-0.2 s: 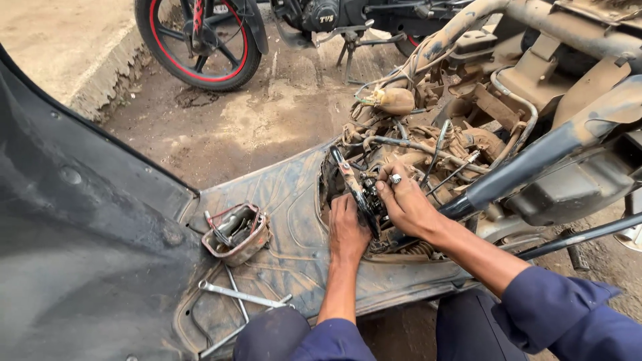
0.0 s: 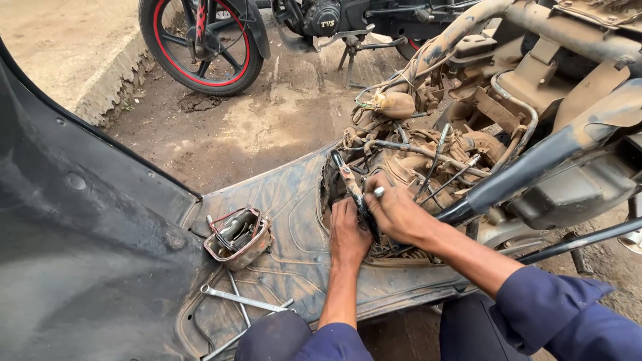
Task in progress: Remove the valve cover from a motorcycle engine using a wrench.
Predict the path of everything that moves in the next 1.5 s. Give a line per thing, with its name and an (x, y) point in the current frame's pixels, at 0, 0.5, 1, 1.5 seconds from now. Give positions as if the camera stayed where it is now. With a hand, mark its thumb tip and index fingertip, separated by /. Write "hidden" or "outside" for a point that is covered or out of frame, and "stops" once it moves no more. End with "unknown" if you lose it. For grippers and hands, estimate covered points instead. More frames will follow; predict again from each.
L-shaped metal socket wrench: (379, 196) (426, 184) (409, 186) (381, 197)
left hand: (364, 219)/(355, 198) (379, 221)/(357, 200) (368, 219)/(356, 198) (369, 215)/(359, 196)
right hand: (368, 198)/(370, 193) (432, 157)/(424, 172) (398, 185)/(401, 181) (371, 201)/(376, 190)

